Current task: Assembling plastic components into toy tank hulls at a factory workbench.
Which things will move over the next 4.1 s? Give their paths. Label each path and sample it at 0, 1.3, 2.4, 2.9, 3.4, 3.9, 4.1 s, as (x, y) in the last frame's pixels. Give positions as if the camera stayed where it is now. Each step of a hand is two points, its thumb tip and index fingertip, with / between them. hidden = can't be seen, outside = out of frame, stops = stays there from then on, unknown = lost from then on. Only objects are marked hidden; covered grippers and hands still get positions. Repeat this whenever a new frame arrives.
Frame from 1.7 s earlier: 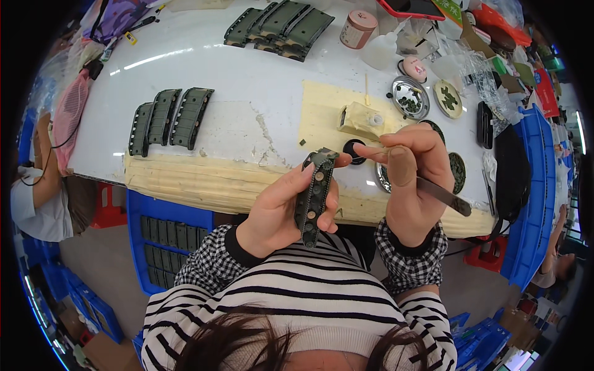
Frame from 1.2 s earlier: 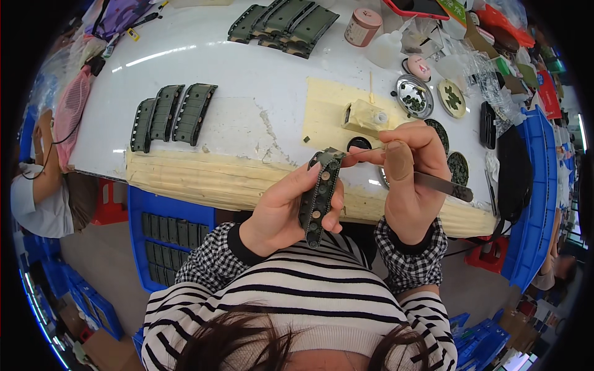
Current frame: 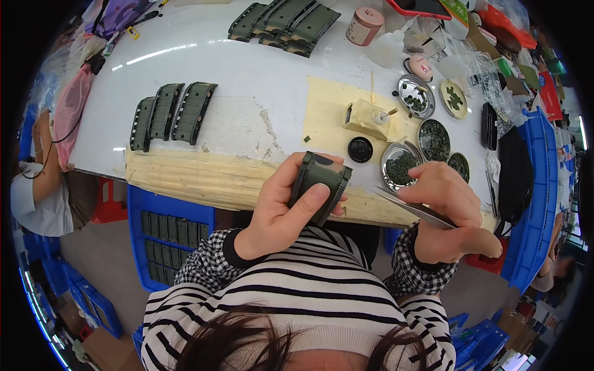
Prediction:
green camouflage toy tank hull: (320, 187) (321, 190) (320, 175) (317, 168) (332, 173) (332, 174) (323, 174)
metal tweezers: (422, 211) (418, 210) (421, 149) (437, 159) (409, 171) (407, 169) (441, 166)
thin glue applicator stick: (390, 113) (390, 113) (389, 116) (399, 115) (366, 167) (364, 167) (401, 123)
left hand: (322, 188)/(335, 162) (326, 194)/(329, 163) (300, 175)/(326, 161) (314, 174)/(321, 146) (326, 183)/(331, 156) (326, 184)/(330, 158) (324, 179)/(332, 158)
right hand: (458, 235)/(404, 181) (382, 194)/(379, 182) (401, 119)/(405, 112) (418, 120)/(421, 115) (378, 159)/(378, 152) (378, 159)/(377, 155) (416, 121)/(416, 121)

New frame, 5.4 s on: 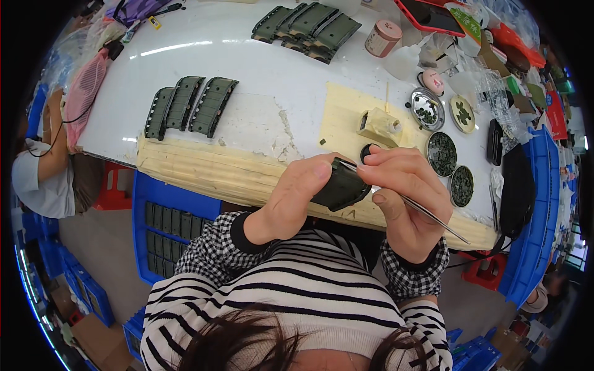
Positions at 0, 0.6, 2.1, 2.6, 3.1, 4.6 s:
green camouflage toy tank hull: (341, 185) (253, 112) (230, 113) stops
green camouflage toy tank hull: (269, 24) (269, 24) (269, 24) (269, 24) (267, 27) (322, 148)
metal tweezers: (416, 206) (455, 190) (342, 193) (410, 206) (412, 202) (438, 185)
left hand: (319, 164)/(353, 184) (277, 127)/(249, 95) (314, 150)/(318, 146) (325, 164)/(330, 154) (270, 17)/(262, 17) (323, 150)/(325, 123)
right hand: (361, 199)/(363, 169) (458, 181)/(437, 163) (334, 187)/(337, 184) (385, 185)/(397, 185) (389, 185)/(402, 186) (415, 173)/(413, 170)

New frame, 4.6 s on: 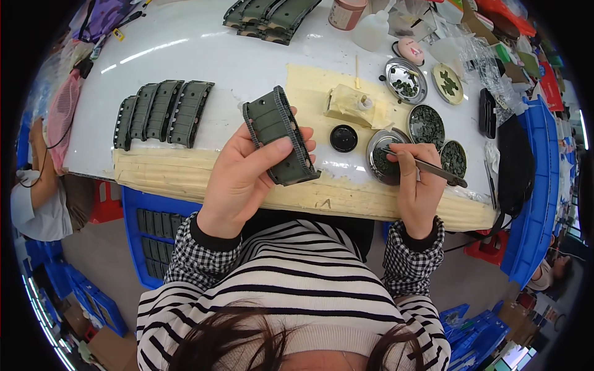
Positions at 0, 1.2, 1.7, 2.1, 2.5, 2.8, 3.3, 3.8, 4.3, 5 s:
green camouflage toy tank hull: (280, 137) (311, 172) (311, 176) (310, 177) (309, 177) (287, 151) (264, 152) (264, 149) (274, 153) (273, 153)
metal tweezers: (424, 165) (368, 230) (363, 235) (361, 234) (362, 232) (411, 174) (396, 156) (412, 187) (389, 192) (388, 193)
left hand: (283, 140)/(287, 109) (306, 152)/(315, 171) (300, 148)/(315, 171) (298, 147)/(314, 170) (297, 150)/(316, 169) (292, 157)/(293, 110) (262, 146)/(270, 116) (261, 141)/(270, 118) (271, 144)/(282, 122) unknown
right hand: (397, 153)/(395, 149) (320, 225)/(327, 185) (316, 224)/(318, 186) (315, 225)/(317, 186) (314, 226)/(318, 185) (381, 151)/(369, 147) (362, 142)/(355, 138) (388, 169)/(367, 163) (354, 181)/(336, 168) (352, 178)/(336, 168)

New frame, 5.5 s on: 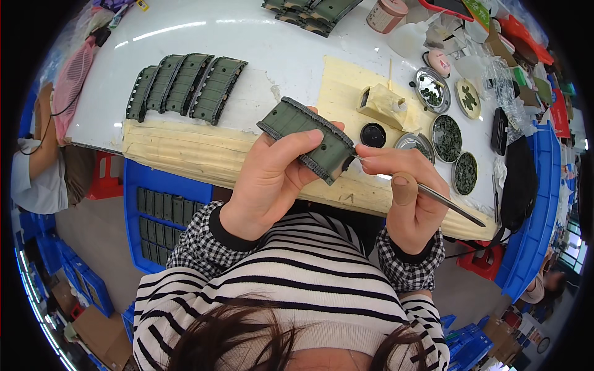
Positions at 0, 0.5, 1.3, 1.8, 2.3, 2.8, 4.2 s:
green camouflage toy tank hull: (306, 139) (307, 139) (306, 141) (313, 146) (316, 148) (314, 147) (296, 97)
metal tweezers: (420, 187) (421, 188) (412, 210) (409, 226) (408, 230) (407, 228) (436, 221)
left hand: (311, 131)/(318, 110) (313, 132)/(318, 111) (310, 135)/(318, 110) (313, 140)/(326, 113) (313, 141)/(332, 119) (313, 140)/(329, 116) (251, 81)/(315, 95)
right hand: (385, 170)/(372, 161) (384, 170)/(373, 161) (369, 192)/(367, 171) (361, 217)/(365, 187) (367, 221)/(363, 191) (362, 216)/(364, 189) (425, 230)/(403, 186)

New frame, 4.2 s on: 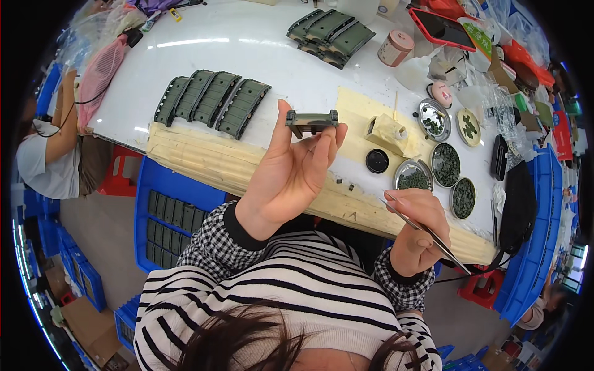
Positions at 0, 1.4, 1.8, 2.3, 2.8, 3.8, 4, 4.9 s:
green camouflage toy tank hull: (312, 122) (330, 156) (331, 158) (335, 156) (327, 159) (337, 170) (339, 176) (356, 194)
metal tweezers: (427, 233) (394, 238) (391, 238) (408, 248) (430, 240) (444, 192) (444, 191) (399, 233)
left hand: (274, 104)/(328, 121) (307, 125)/(336, 129) (307, 127)/(341, 131) (302, 123)/(338, 113) (311, 146)/(335, 105) (340, 171)/(343, 126) (338, 166)/(348, 164) (349, 167)/(358, 187)
right hand: (416, 240)/(399, 202) (354, 225)/(370, 190) (353, 221)/(367, 188) (373, 249)/(385, 211) (407, 230)/(404, 208) (431, 177)/(424, 174) (432, 175)/(425, 172) (358, 220)/(370, 186)

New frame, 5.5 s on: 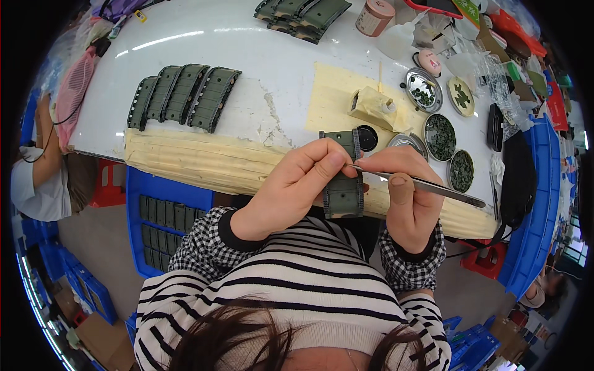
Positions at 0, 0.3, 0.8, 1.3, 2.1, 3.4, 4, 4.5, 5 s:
green camouflage toy tank hull: (342, 174) (341, 175) (339, 168) (307, 141) (305, 136) (304, 136) (309, 141) stops
metal tweezers: (418, 184) (417, 181) (430, 177) (411, 155) (413, 200) (396, 223) (390, 248) stops
left hand: (340, 151)/(350, 172) (340, 154)/(349, 175) (331, 148)/(344, 131) (287, 124)/(295, 89) (286, 120)/(292, 92) (289, 128)/(286, 86) (291, 141)/(282, 84) unknown
right hand: (386, 173)/(370, 162) (385, 173)/(368, 164) (410, 162)/(386, 153) (381, 143)/(379, 138) (376, 189)/(364, 172) (343, 209)/(348, 180) (347, 238)/(348, 196) (341, 234)/(347, 200) (335, 238)/(347, 199)

